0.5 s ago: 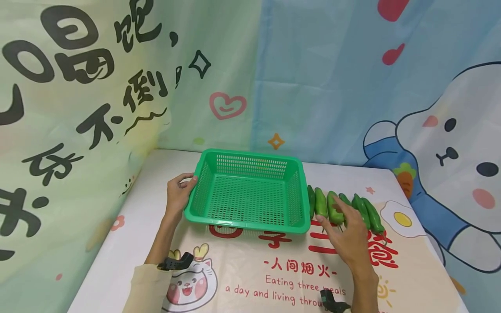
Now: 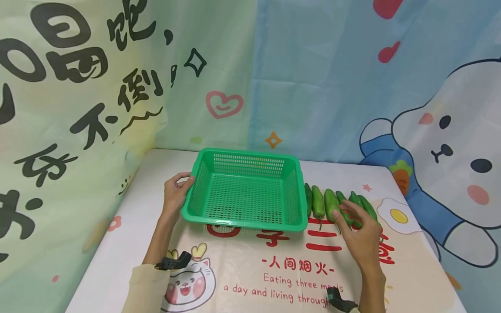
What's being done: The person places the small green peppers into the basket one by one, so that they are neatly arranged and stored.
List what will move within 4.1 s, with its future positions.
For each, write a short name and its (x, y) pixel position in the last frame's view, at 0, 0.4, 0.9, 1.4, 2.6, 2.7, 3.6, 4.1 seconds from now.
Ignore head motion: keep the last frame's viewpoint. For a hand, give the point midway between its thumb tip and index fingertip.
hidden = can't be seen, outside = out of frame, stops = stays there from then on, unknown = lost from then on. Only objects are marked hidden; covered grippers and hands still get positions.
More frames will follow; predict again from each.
right hand: (342, 206) (356, 205) (374, 200) (382, 200) (378, 203) (377, 203) (373, 205) (379, 205)

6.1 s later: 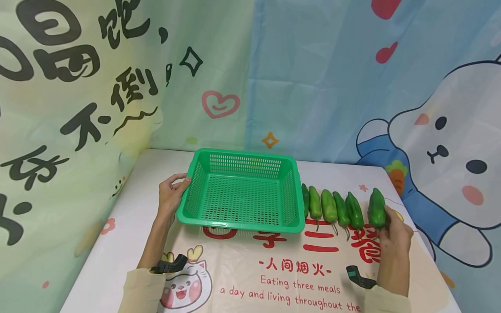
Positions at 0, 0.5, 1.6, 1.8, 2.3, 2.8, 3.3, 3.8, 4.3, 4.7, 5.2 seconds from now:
small green pepper: hidden (369, 204) (340, 194) (336, 195) (329, 193) (320, 191) (309, 188) (299, 186) (286, 184) (275, 184) (264, 185)

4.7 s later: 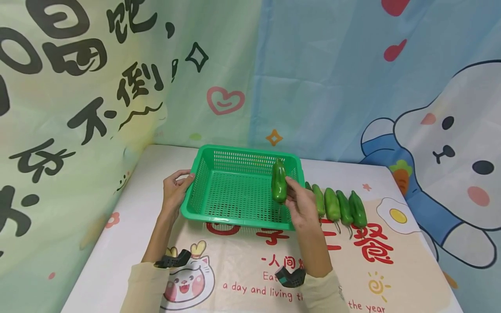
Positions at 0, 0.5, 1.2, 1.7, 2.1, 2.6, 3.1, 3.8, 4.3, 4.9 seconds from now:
small green pepper: (279, 182) (268, 182) (254, 183) (245, 182) (238, 184) (230, 183) (223, 182) (207, 186) (206, 187) (209, 191)
right hand: (291, 177) (281, 179) (265, 179) (256, 179) (249, 179) (240, 178) (233, 177) (219, 179) (221, 180) (226, 183)

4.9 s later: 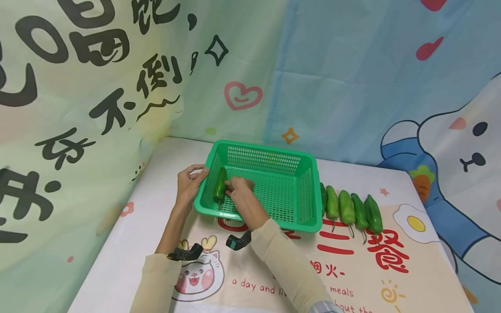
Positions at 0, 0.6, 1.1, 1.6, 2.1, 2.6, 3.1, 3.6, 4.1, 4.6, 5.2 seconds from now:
right hand: (238, 180) (242, 176) (252, 173) (269, 179) (289, 181) (317, 187) (335, 192) (354, 194) (376, 198) (389, 204) (384, 211)

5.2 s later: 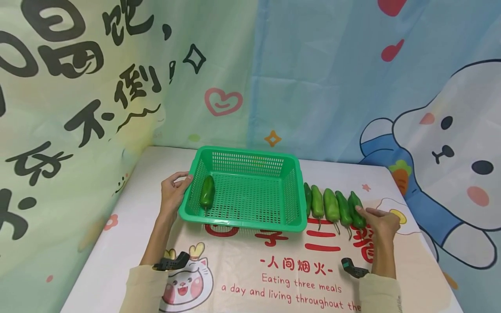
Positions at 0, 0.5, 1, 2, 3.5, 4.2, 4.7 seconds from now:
small green pepper: (356, 210) (356, 211) (357, 211) hidden (349, 193) (337, 190) (323, 188)

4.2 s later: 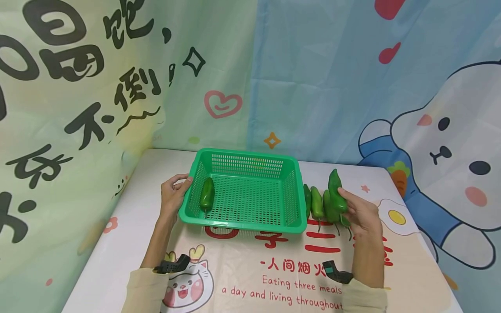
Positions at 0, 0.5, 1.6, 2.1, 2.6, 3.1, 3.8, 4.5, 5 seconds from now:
small green pepper: (337, 191) (323, 189) (288, 182) (279, 182) (270, 181) (257, 181) (242, 183) (235, 180) (225, 188)
right hand: (343, 188) (330, 186) (298, 180) (287, 179) (278, 179) (266, 179) (250, 182) (241, 178) (235, 184)

